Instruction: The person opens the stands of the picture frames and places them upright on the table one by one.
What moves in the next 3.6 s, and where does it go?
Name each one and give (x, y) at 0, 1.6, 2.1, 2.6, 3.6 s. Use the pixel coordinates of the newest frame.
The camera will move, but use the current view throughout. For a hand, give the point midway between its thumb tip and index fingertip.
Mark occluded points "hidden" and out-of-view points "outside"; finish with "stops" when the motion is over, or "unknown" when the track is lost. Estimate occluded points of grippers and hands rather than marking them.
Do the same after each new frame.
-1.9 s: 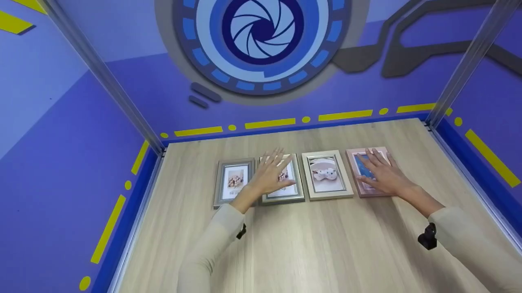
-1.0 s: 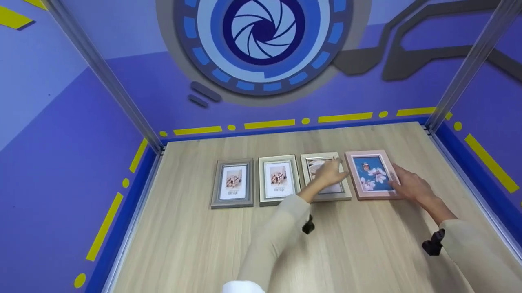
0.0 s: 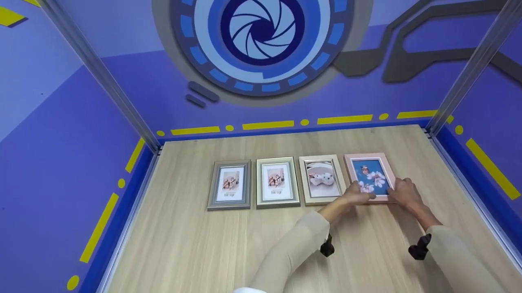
pink picture frame: (372, 177) (377, 174) (355, 171) (334, 169) (310, 165)
left hand: (369, 193) (359, 182) (339, 185) (320, 182) (300, 175)

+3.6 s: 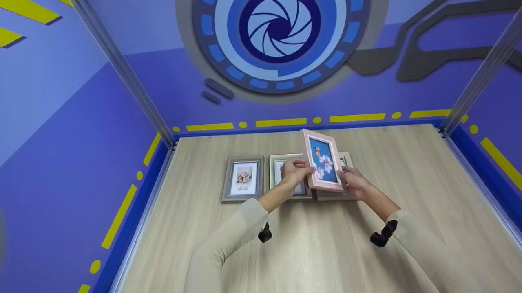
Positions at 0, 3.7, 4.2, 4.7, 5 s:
pink picture frame: (323, 160) (347, 164) (349, 163) (344, 166) (336, 168)
left hand: (314, 170) (326, 179) (330, 181) (333, 178) (333, 177)

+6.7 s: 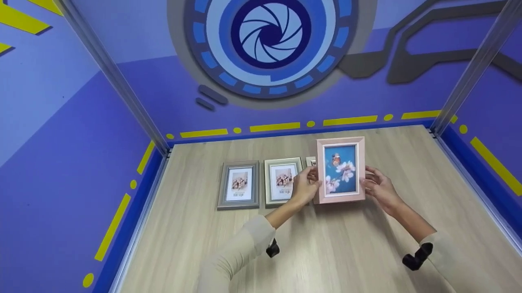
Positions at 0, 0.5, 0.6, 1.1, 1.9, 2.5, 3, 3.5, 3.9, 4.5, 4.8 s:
pink picture frame: (340, 169) (351, 170) (353, 169) (367, 162) (385, 164) stops
cream picture frame with plush toy photo: (312, 164) (312, 164) (312, 164) (312, 164) (312, 164) (312, 164) (312, 164) (312, 164) (312, 164) (312, 164) (324, 170)
left hand: (323, 179) (331, 177) (332, 175) (346, 170) (364, 174) (365, 179) (365, 181) (358, 186) (333, 185) (323, 187) (324, 190)
right hand: (363, 176) (374, 178) (376, 178) (391, 172) (408, 175) (410, 178) (410, 181) (406, 190) (394, 198) (360, 195) (356, 195)

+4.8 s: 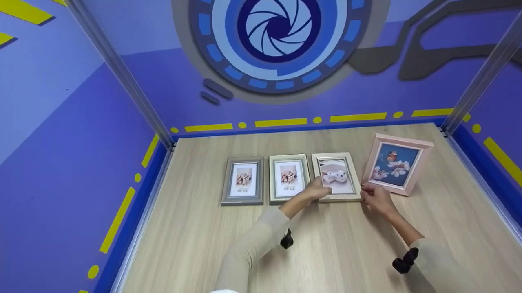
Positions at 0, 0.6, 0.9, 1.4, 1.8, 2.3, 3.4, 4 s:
cream picture frame with plush toy photo: (336, 177) (336, 176) (337, 177) (337, 176) (335, 173) (331, 173) (324, 176) (323, 176)
left hand: (330, 188) (331, 188) (332, 188) (327, 184) (317, 180) (315, 177) (307, 183) (313, 179)
right hand: (363, 194) (360, 193) (362, 192) (362, 191) (361, 190) (357, 190) (347, 189) (341, 189)

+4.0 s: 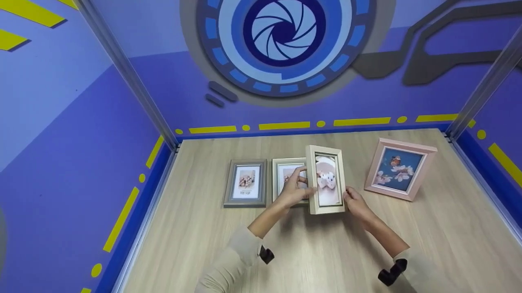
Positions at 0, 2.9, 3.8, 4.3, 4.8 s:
cream picture frame with plush toy photo: (326, 180) (350, 182) (345, 182) (337, 182) (333, 181)
left hand: (316, 182) (332, 191) (329, 186) (332, 186) (323, 187)

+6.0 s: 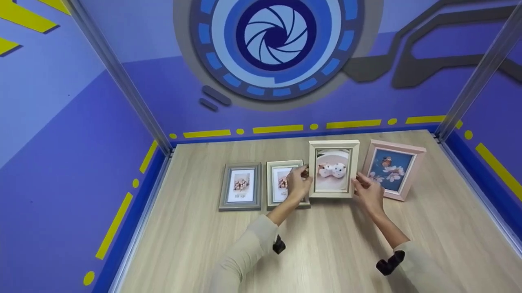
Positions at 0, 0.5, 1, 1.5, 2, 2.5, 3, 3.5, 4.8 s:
left hand: (312, 174) (320, 173) (319, 172) (318, 179) (320, 178) (320, 180) (302, 187) (275, 191) (280, 196)
right hand: (356, 178) (358, 177) (355, 174) (354, 179) (355, 179) (355, 179) (351, 193) (317, 199) (309, 196)

